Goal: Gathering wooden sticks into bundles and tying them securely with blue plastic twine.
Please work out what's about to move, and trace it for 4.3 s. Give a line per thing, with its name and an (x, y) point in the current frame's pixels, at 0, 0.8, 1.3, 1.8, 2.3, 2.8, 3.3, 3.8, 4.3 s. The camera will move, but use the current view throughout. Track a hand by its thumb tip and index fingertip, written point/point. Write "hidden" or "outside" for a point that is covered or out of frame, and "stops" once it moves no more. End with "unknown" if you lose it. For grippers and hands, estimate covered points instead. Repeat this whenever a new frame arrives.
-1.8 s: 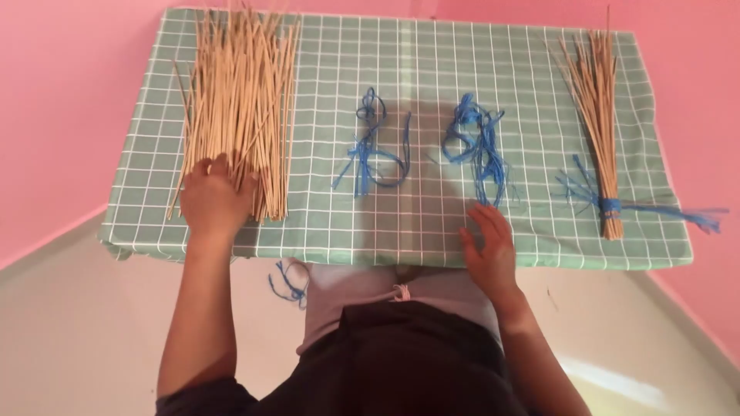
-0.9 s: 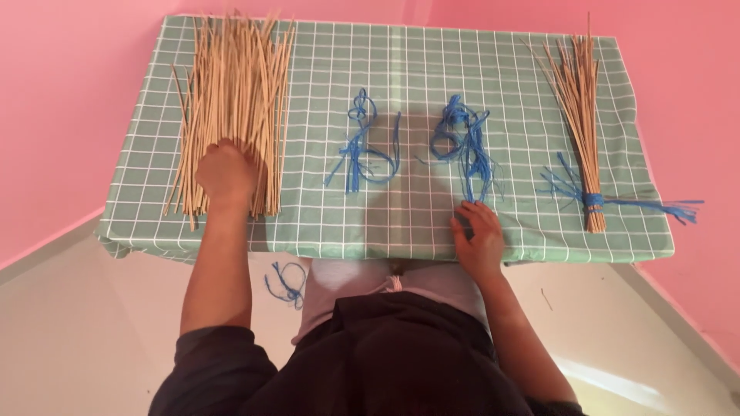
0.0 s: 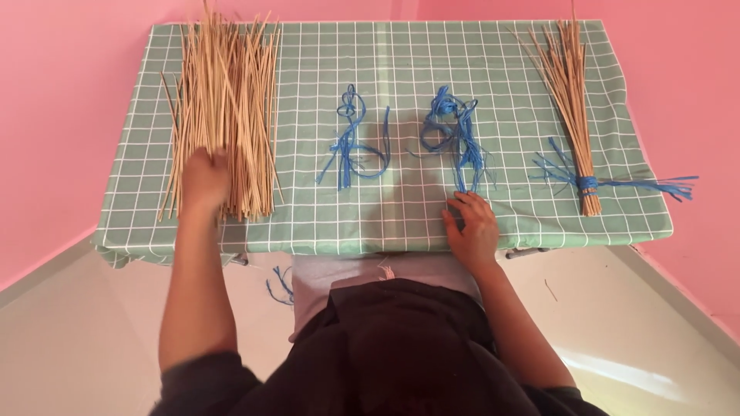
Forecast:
bundle of thin wooden sticks: (213, 98) (396, 101) (417, 103) (449, 104) (437, 105) (454, 109) (461, 108) (449, 102) (442, 96)
left hand: (218, 154)/(215, 160) (389, 177)/(399, 179) (401, 178)/(412, 188) (426, 164)/(430, 157) (411, 181)/(408, 191) (409, 204)/(407, 189) (412, 194)/(402, 193) (407, 191)/(403, 184) (403, 192)/(405, 170)
right hand: (441, 211)/(446, 202) (414, 169)/(403, 156) (406, 171)/(415, 155) (403, 158)/(390, 156) (400, 163)/(392, 168) (408, 159)/(396, 168) (412, 150)/(394, 161) (396, 174)/(404, 169) (389, 189)/(392, 182)

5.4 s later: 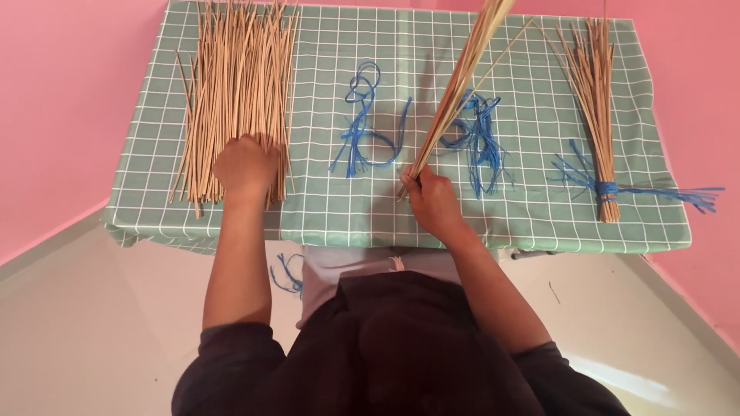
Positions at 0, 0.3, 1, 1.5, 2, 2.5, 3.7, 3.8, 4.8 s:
bundle of thin wooden sticks: (453, 95) (454, 92) (450, 93) (447, 93) (439, 89) (430, 93) (509, 102) (512, 101) (489, 101)
left hand: (274, 150)/(252, 152) (264, 149)/(258, 150) (253, 139)/(247, 135) (377, 142)/(377, 134) (412, 160)/(430, 156) (425, 161)/(425, 158) (433, 202)/(422, 163) (414, 202)/(407, 159) (233, 143)/(218, 149)
right hand: (399, 179)/(407, 182) (400, 179)/(406, 183) (401, 175)/(409, 176) (403, 174)/(407, 174) (405, 186)/(410, 182) (407, 199)/(404, 196) (438, 134)/(422, 150) (440, 132)/(423, 149) (432, 131)/(419, 160)

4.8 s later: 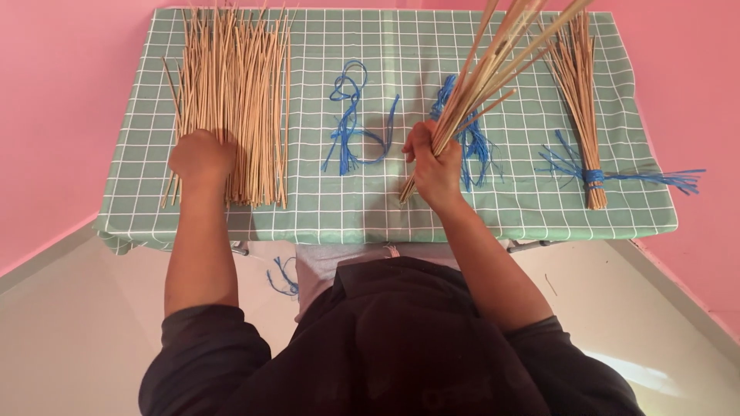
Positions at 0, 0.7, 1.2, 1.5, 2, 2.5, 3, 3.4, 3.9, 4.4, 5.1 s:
bundle of thin wooden sticks: (474, 90) (477, 90) (477, 92) (476, 92) (478, 91) (476, 90) (491, 89) (477, 90) (478, 84) (482, 77) (478, 82)
left hand: (225, 144)/(211, 151) (219, 137)/(208, 144) (217, 135)/(203, 141) (210, 133)/(200, 140) (205, 113)/(200, 124) (352, 127)/(377, 143) (423, 164)/(429, 165) (431, 173)/(422, 157) (446, 178)/(422, 166) (440, 165)/(436, 162) (441, 168)/(432, 159)
right hand: (419, 122)/(408, 151) (420, 124)/(409, 151) (419, 124)/(408, 152) (420, 123)/(408, 152) (422, 123)/(411, 147) (422, 119)/(407, 149) (432, 127)/(401, 131) (430, 156)/(411, 125) (411, 126)/(411, 114) (417, 117)/(416, 105) (404, 132)/(408, 116)

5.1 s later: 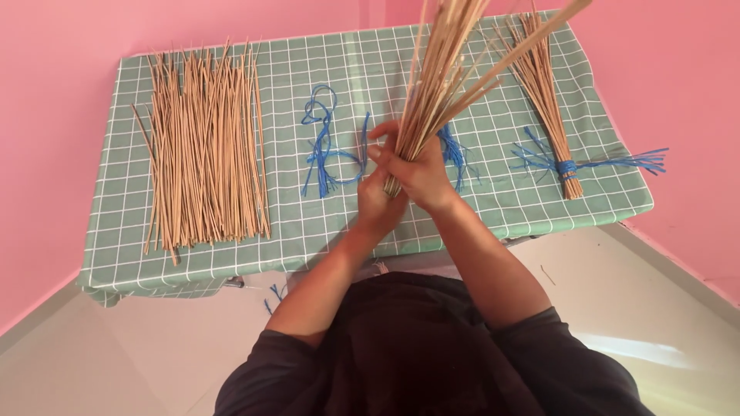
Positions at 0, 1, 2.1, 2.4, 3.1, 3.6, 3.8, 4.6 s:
bundle of thin wooden sticks: (435, 95) (453, 94) (447, 98) stops
left hand: (414, 179)/(405, 172) (409, 222)/(380, 157) (193, 198)/(185, 204) (198, 197)/(185, 202) (182, 192)/(181, 201) (168, 200)/(167, 212) (192, 221)/(193, 220) (387, 167)/(402, 169)
right hand: (371, 151)/(373, 135) (395, 132)/(382, 144) (398, 129)/(383, 141) (393, 132)/(379, 145) (393, 137)/(378, 148) (392, 133)/(377, 146) (393, 136)/(380, 146) (399, 128)/(383, 138)

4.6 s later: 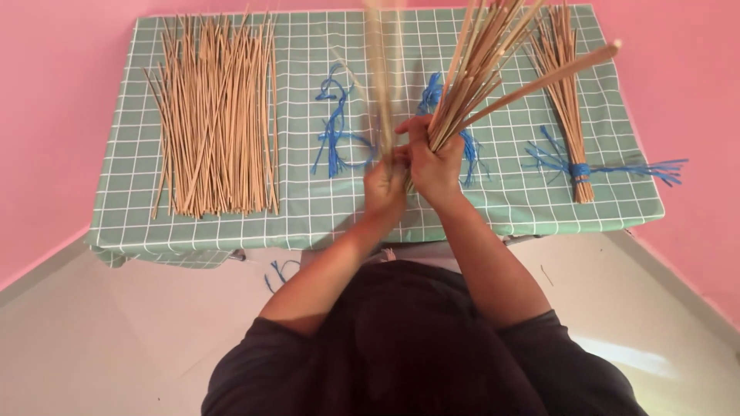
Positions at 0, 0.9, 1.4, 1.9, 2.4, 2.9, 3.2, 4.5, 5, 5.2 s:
bundle of thin wooden sticks: (468, 90) (460, 88) (464, 80) (481, 76) (469, 84) (471, 87) (469, 89) (481, 91) stops
left hand: (403, 159)/(417, 162) (417, 164)/(426, 159) (423, 181)/(417, 159) (427, 168)/(424, 156) (422, 173)/(409, 157) (408, 201)/(386, 140) (272, 157)/(243, 153) (235, 146)/(231, 152) stops
right hand: (418, 119)/(400, 129) (401, 121)/(424, 108) (405, 123)/(409, 117) (412, 116)/(412, 111) (384, 146)/(398, 113) (396, 131)/(396, 124) (390, 140)/(388, 133) (396, 138)/(395, 130) stops

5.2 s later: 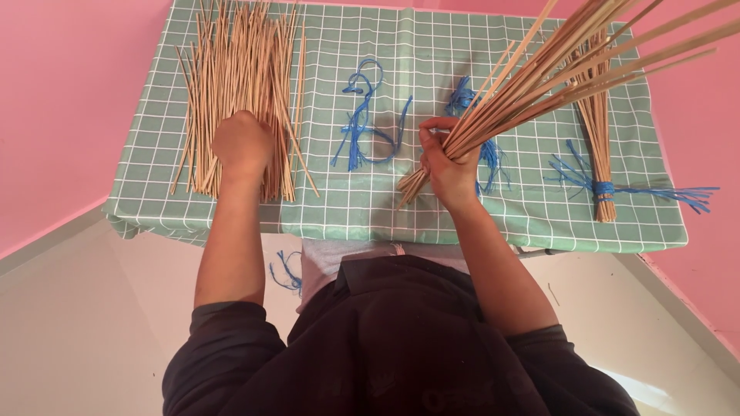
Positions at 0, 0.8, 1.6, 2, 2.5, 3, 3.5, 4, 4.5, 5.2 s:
bundle of thin wooden sticks: (518, 92) (511, 93) (524, 97) (504, 91) (499, 87) (486, 84) (471, 80) (483, 85) (464, 84) (297, 68)
left hand: (259, 127)/(251, 132) (281, 106)/(295, 111) (420, 140)/(433, 138) (424, 154)/(423, 138) (430, 176)/(418, 168) (428, 172)/(416, 176) (441, 158)/(433, 165) (438, 149)/(437, 144) (447, 171)/(450, 178) (354, 148)/(363, 139)
right hand: (424, 132)/(424, 125) (423, 129)/(421, 121) (445, 121)/(427, 130) (419, 121)/(425, 115) (400, 130)/(408, 112) (404, 134)/(419, 106) (402, 131)/(416, 108) (406, 127)/(416, 115) (427, 115)/(437, 79) (404, 136)/(383, 119)

